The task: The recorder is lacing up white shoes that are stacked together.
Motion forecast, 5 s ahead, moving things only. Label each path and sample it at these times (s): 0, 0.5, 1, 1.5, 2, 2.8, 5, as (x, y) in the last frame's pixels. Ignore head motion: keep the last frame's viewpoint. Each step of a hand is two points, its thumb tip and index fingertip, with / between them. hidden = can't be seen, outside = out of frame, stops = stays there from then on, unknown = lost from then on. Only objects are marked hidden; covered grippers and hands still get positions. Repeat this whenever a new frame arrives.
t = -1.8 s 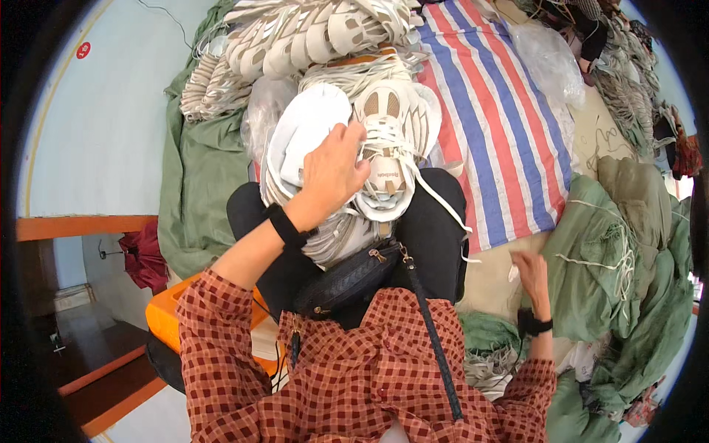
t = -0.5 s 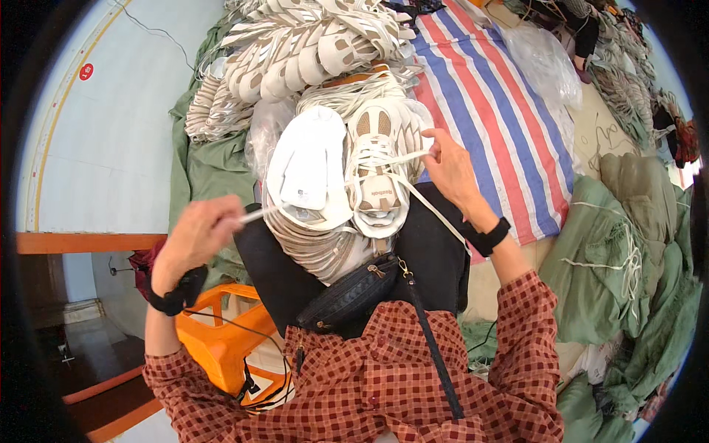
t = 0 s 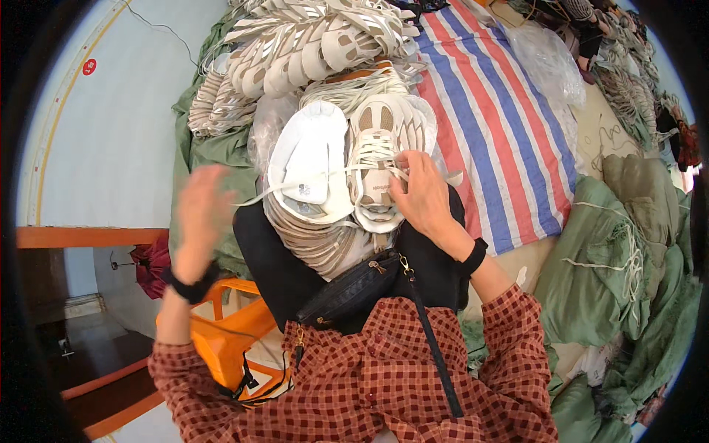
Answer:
left hand: (228, 193)/(226, 175) (371, 182)/(368, 169) (346, 159)/(349, 159) (367, 173)/(360, 161) (353, 183)/(339, 166) (358, 160)/(361, 158) (358, 175)/(347, 169)
right hand: (395, 180)/(404, 157) (413, 185)/(412, 179) (405, 178)/(402, 167) (403, 179)/(402, 162) (367, 166)/(374, 166) (393, 172)/(389, 165) (406, 189)/(408, 185)

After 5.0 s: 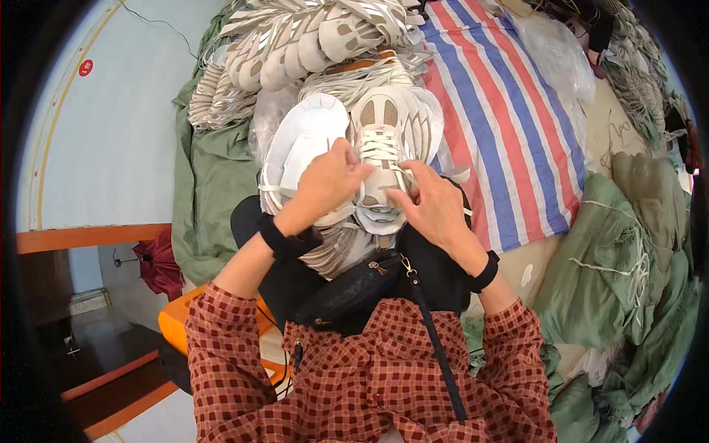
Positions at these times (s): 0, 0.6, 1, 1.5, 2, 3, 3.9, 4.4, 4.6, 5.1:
left hand: (361, 171)/(349, 165) (354, 165)/(354, 158) (251, 173)/(259, 173) (166, 178)/(173, 178) (130, 182)/(134, 171) (342, 166)/(342, 169) (355, 160)/(350, 165) (352, 161)/(349, 170) (357, 159)/(352, 161) (359, 161)/(355, 163)
right hand: (411, 187)/(413, 182) (443, 170)/(446, 173) (506, 241)/(502, 237) (492, 308)/(493, 310) (441, 189)/(443, 184) (410, 156)/(415, 146) (407, 161)/(413, 149) stops

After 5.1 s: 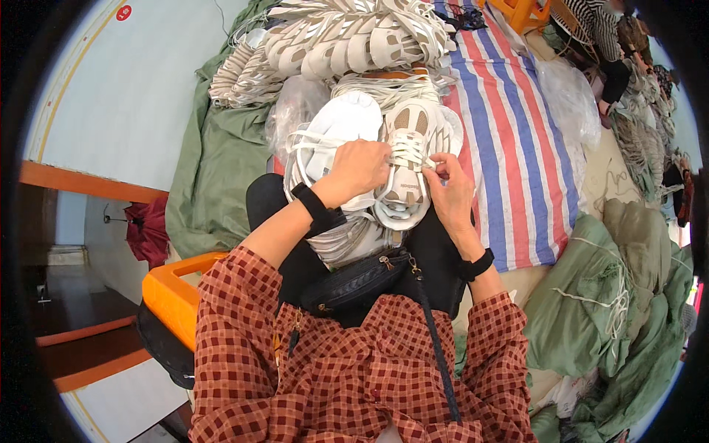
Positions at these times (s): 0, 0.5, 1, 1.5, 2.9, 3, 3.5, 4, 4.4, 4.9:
left hand: (381, 162)/(376, 163) (390, 158)/(382, 160) (387, 179)/(377, 162) (379, 167)/(372, 156) (393, 161)/(391, 152) (395, 160)/(394, 153) (391, 162)/(386, 163) (397, 190)/(394, 179) (387, 238)/(384, 232) (371, 248)/(369, 240)
right hand: (425, 170)/(434, 160) (427, 170)/(436, 158) (423, 181)/(431, 167) (426, 182)/(423, 173) (403, 224)/(398, 219) (401, 219)/(392, 219) (581, 269)/(571, 282) (471, 197)/(469, 194) (420, 171)/(419, 161) (419, 169)/(419, 161)

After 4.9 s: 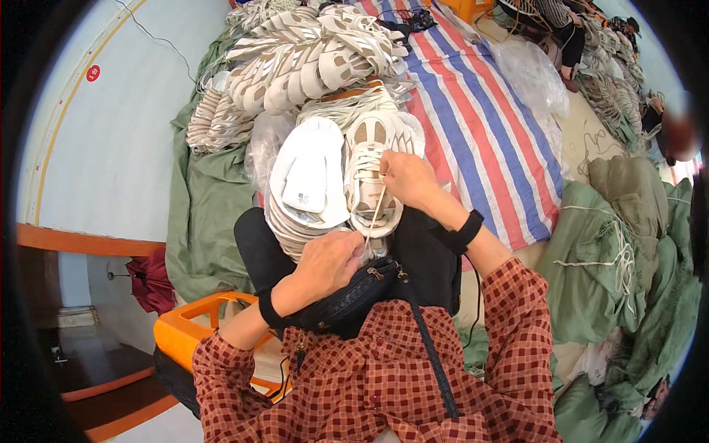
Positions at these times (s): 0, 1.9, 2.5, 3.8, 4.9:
white shoelace: (370, 169) (390, 188) (374, 170) (370, 166) (366, 169)
left hand: (357, 259)/(353, 252) (372, 189)/(369, 179) (199, 97)/(213, 85) (345, 182)/(341, 183) (345, 195)/(340, 190)
right hand: (390, 176)/(389, 168) (388, 282)/(389, 276) (587, 199)/(584, 185) (402, 182)/(400, 179) (399, 206)/(387, 190)

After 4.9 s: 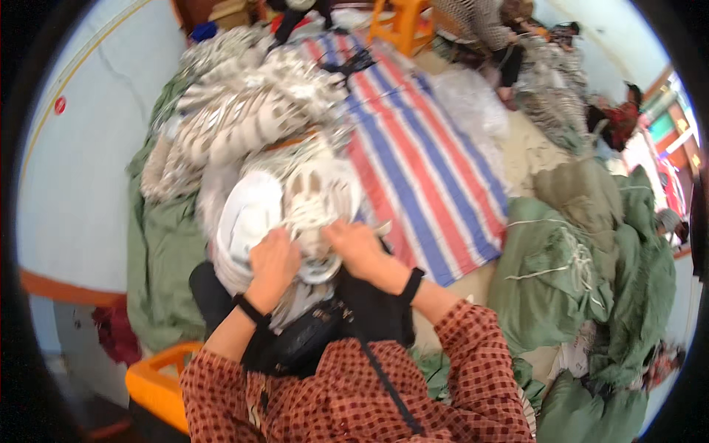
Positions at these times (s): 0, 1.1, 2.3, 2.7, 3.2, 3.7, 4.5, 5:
white shoelace: (308, 217) (313, 209) (314, 220) (325, 221) (311, 220) stops
left hand: (290, 243)/(285, 239) (296, 227)/(295, 229) (300, 219)/(299, 215) (312, 219)/(310, 213) (276, 210)/(273, 206) (292, 236)/(284, 223) (318, 286)/(315, 285) (276, 366)/(274, 358)
right hand: (343, 250)/(329, 236) (311, 232)/(308, 229) (324, 266)/(328, 270) (308, 280)/(310, 280) (427, 292)/(426, 292) (378, 248)/(376, 244) (359, 248)/(361, 248) (339, 224)/(346, 230)

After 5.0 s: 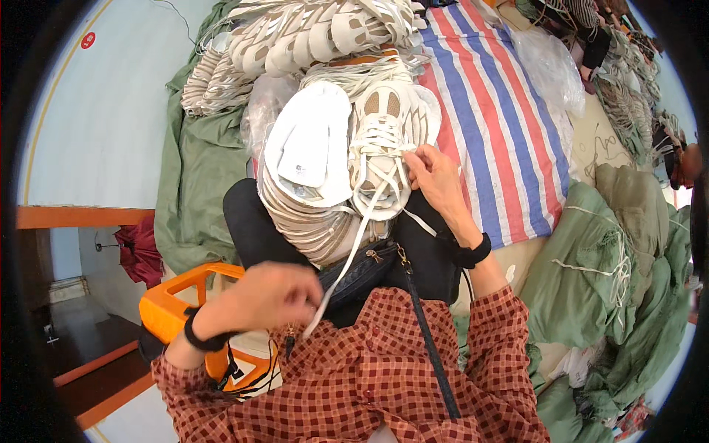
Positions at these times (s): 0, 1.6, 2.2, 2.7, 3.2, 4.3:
white shoelace: (380, 150) (374, 159) (368, 155) (377, 184) (376, 150) (390, 148)
left hand: (311, 314)/(310, 304) (356, 151)/(350, 153) (353, 150)/(349, 151) (363, 155)/(358, 150) (362, 182)/(361, 174) (177, 111)/(186, 98)
right hand: (407, 159)/(412, 166) (421, 196)/(419, 187) (415, 197)/(413, 190) (390, 251)/(387, 241) (360, 296)/(356, 287) (529, 168)/(526, 158)

